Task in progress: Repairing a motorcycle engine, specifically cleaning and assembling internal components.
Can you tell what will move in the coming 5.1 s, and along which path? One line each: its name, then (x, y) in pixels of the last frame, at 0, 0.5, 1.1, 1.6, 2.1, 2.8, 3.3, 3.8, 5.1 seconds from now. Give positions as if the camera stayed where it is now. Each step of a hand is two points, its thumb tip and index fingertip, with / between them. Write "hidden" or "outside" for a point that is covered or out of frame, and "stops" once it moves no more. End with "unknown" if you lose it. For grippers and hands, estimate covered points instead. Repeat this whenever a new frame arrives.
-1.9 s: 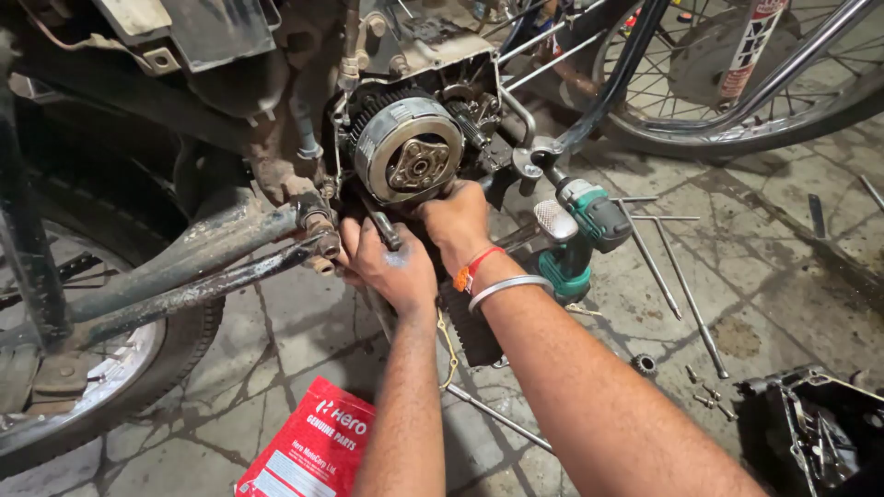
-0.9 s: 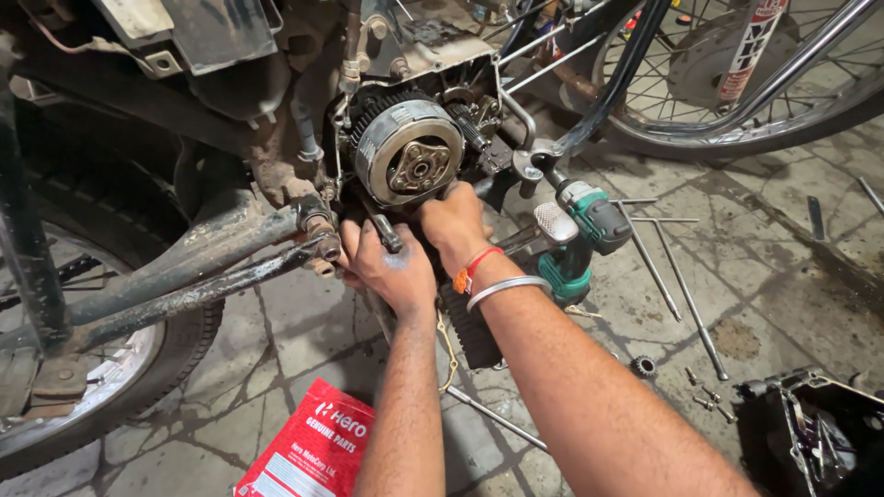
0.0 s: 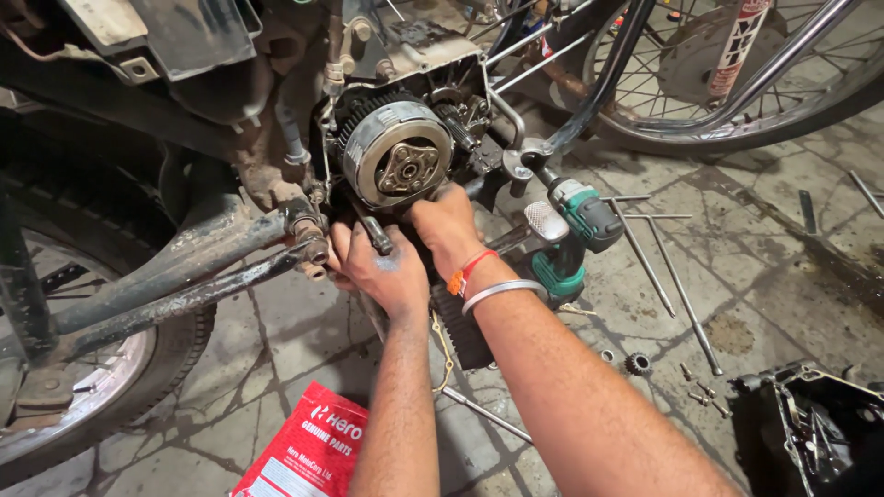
steel T-handle socket wrench: (503, 424) (503, 424) (503, 424) (514, 446) (508, 489) (459, 348) (444, 337) (456, 335) (461, 358)
left hand: (389, 230)/(370, 225) (385, 232)/(368, 225) (360, 260)/(347, 256) (366, 272)/(368, 269) (365, 255)/(350, 224) (390, 249)/(371, 227) (393, 241)/(374, 236) (378, 251)/(338, 259) (448, 297)/(405, 267)
right hand: (409, 209)/(404, 194) (418, 202)/(429, 193) (494, 279)/(490, 265) (570, 482)/(568, 446) (554, 474)/(537, 496) (511, 424)/(491, 375) (469, 432)/(476, 363) (524, 352)/(486, 353) (520, 426)/(494, 452)

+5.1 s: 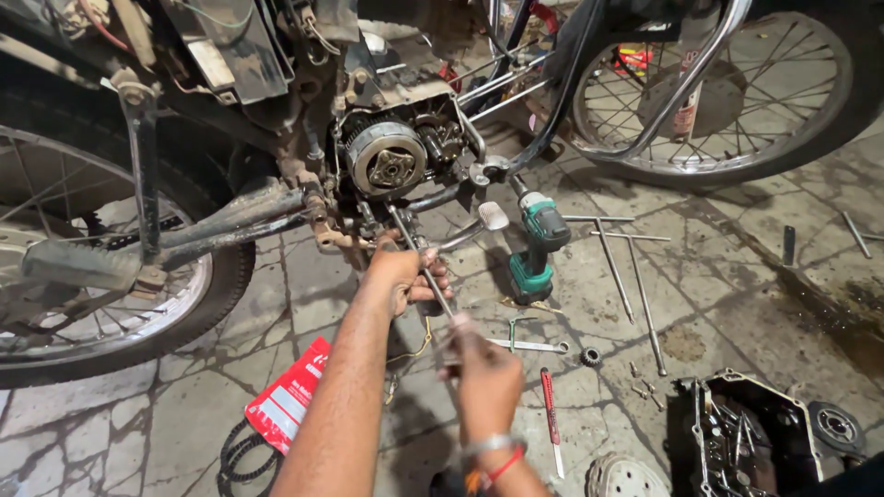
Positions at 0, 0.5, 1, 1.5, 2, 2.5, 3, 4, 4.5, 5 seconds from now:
steel T-handle socket wrench: (428, 273) (428, 275) (426, 273) (427, 274) (428, 271) (428, 272) (428, 272) (427, 272) (429, 275) (434, 308)
left hand: (435, 251)/(411, 232) (431, 250)/(401, 224) (427, 246)/(404, 221) (426, 244)/(395, 220) (423, 242)/(394, 220) (421, 240)/(394, 221) (420, 241)/(400, 222) (418, 240)/(398, 222) (414, 242)/(409, 225) (438, 295)/(425, 272)
right hand: (462, 322)/(447, 342) (459, 326)/(444, 346) (456, 338)/(446, 348) (460, 326)/(437, 343) (473, 322)/(463, 330) (437, 342)/(475, 320) (469, 323)/(446, 337) (457, 325)/(448, 337) (494, 320)/(438, 341) (494, 377)/(477, 383)

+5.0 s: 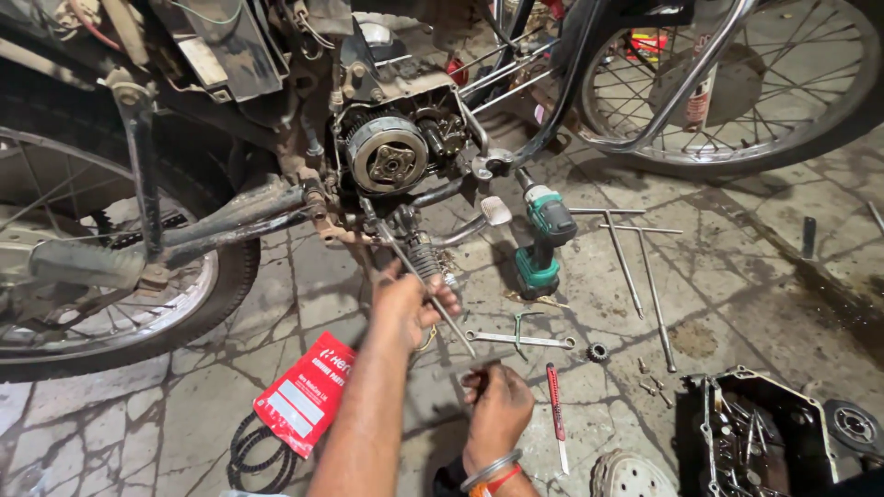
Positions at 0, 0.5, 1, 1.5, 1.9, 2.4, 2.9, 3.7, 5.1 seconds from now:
steel T-handle socket wrench: (431, 294) (447, 311) (477, 261) (474, 246) (471, 240) (471, 244) (474, 234) (475, 236) (460, 225)
left hand: (438, 282)/(426, 260) (465, 311)/(435, 268) (473, 241)/(469, 227) (464, 219)/(455, 204) (460, 219)/(456, 201) (465, 220)/(470, 222) (468, 213)/(471, 219) (464, 206)/(466, 214) (387, 224)/(350, 218)
right hand: (495, 364)/(478, 370) (504, 392)/(478, 392) (517, 327)/(508, 328) (506, 301)/(504, 294) (512, 328)/(506, 280) (509, 303)/(507, 303) (548, 294)/(493, 319) (508, 306)/(531, 280) (493, 302)/(481, 237)

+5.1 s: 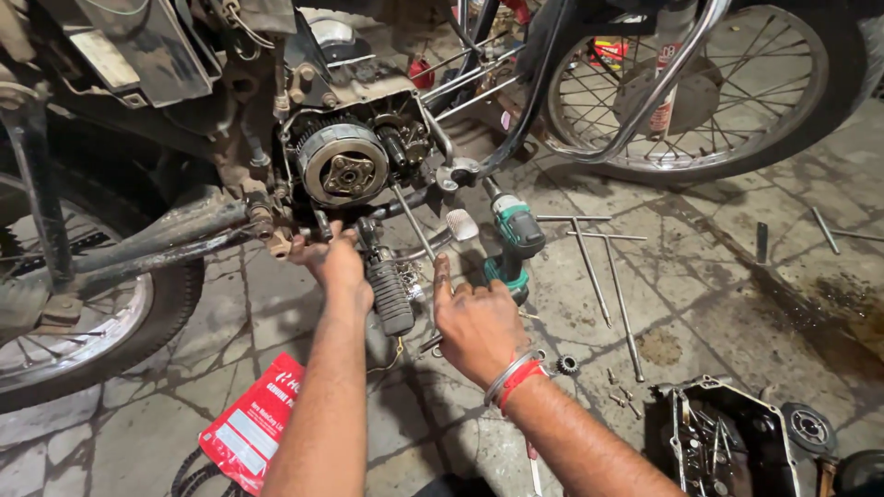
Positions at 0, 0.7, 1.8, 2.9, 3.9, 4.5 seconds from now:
steel T-handle socket wrench: (423, 243) (426, 249) (390, 276) (392, 267) (398, 281) (395, 286)
left hand: (346, 238)/(305, 232) (359, 240)/(287, 231) (356, 227)/(309, 221) (366, 226)/(309, 218) (397, 258)/(409, 272) (395, 257)/(402, 268)
right hand: (459, 325)/(446, 256) (457, 317)/(447, 262) (416, 334)/(419, 302) (412, 308)/(412, 297) (462, 349)/(480, 345) (439, 336)/(432, 348)

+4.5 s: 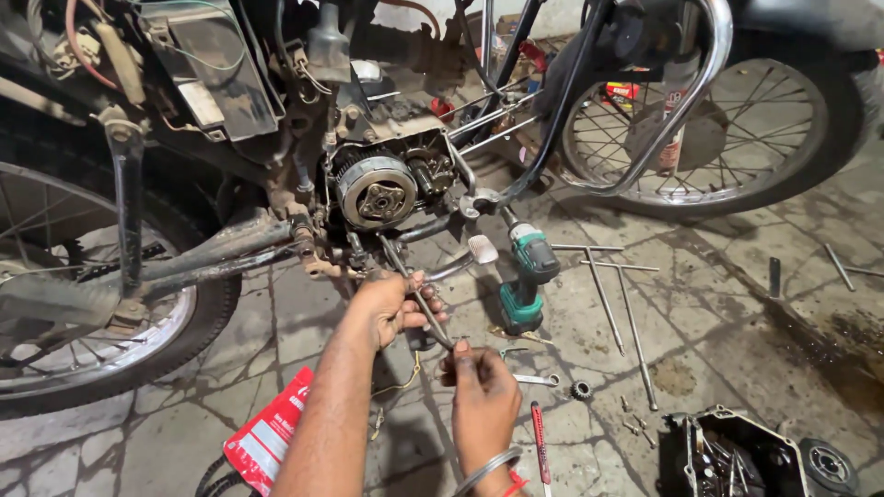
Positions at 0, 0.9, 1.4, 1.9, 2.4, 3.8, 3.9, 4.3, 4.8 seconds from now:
steel T-handle socket wrench: (420, 300) (419, 301) (419, 294) (417, 295) (419, 300) (398, 277) (399, 282) (436, 263) (443, 262)
left hand: (419, 274)/(426, 285) (418, 266)/(420, 277) (417, 263)/(421, 276) (415, 263)/(420, 275) (409, 266)/(418, 275) (421, 314)/(424, 338) (420, 318)/(417, 333) (451, 295)/(451, 293) (460, 286)/(454, 275)
right hand: (462, 346)/(455, 358) (447, 358)/(467, 352) (459, 352)/(453, 349) (433, 341)/(452, 350) (455, 348)/(466, 347) (429, 319)/(432, 316) (427, 317)/(430, 316) (468, 316)/(476, 307) (476, 305)/(485, 291)

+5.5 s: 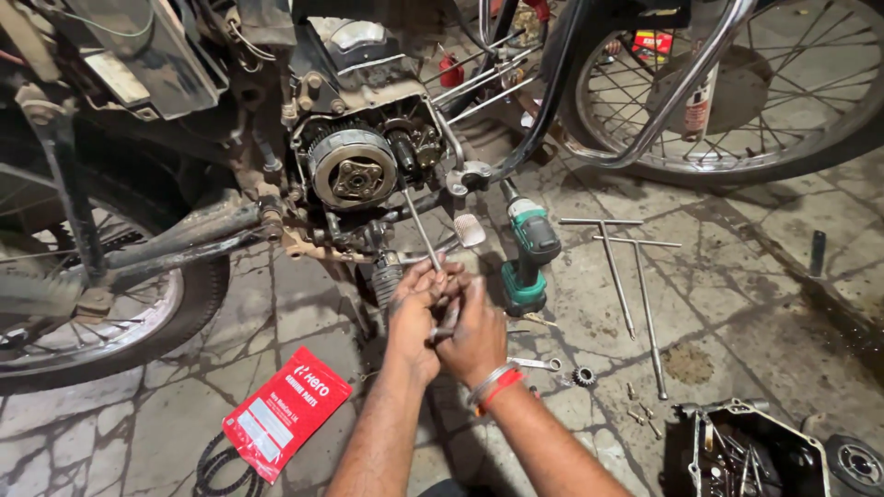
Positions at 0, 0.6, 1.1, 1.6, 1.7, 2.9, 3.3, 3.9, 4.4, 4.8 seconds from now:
steel T-handle socket wrench: (428, 244) (419, 246) (447, 330) (501, 391) (499, 388) (504, 392) (504, 392) (504, 392) (504, 392) hidden
dark cloth rag: (445, 489) (445, 489) (445, 489) outside outside (437, 392) (445, 411) (512, 416) (497, 423) (504, 408)
left hand: (439, 278)/(442, 261) (442, 280)/(457, 291) (438, 350)/(457, 369) outside/(464, 487) outside/(450, 464) (421, 330)/(426, 352) (428, 335)/(430, 346) (505, 367)/(515, 414) (495, 365)/(498, 398) (499, 380)/(487, 370)
right hand: (449, 299)/(458, 285) (444, 302)/(457, 299) (479, 373)/(485, 373) (513, 435)/(524, 411) (508, 447)/(516, 416) (456, 421)/(458, 424) (464, 463)/(454, 412) (570, 353)/(523, 326) (572, 338)/(541, 307) (487, 317)/(479, 288)

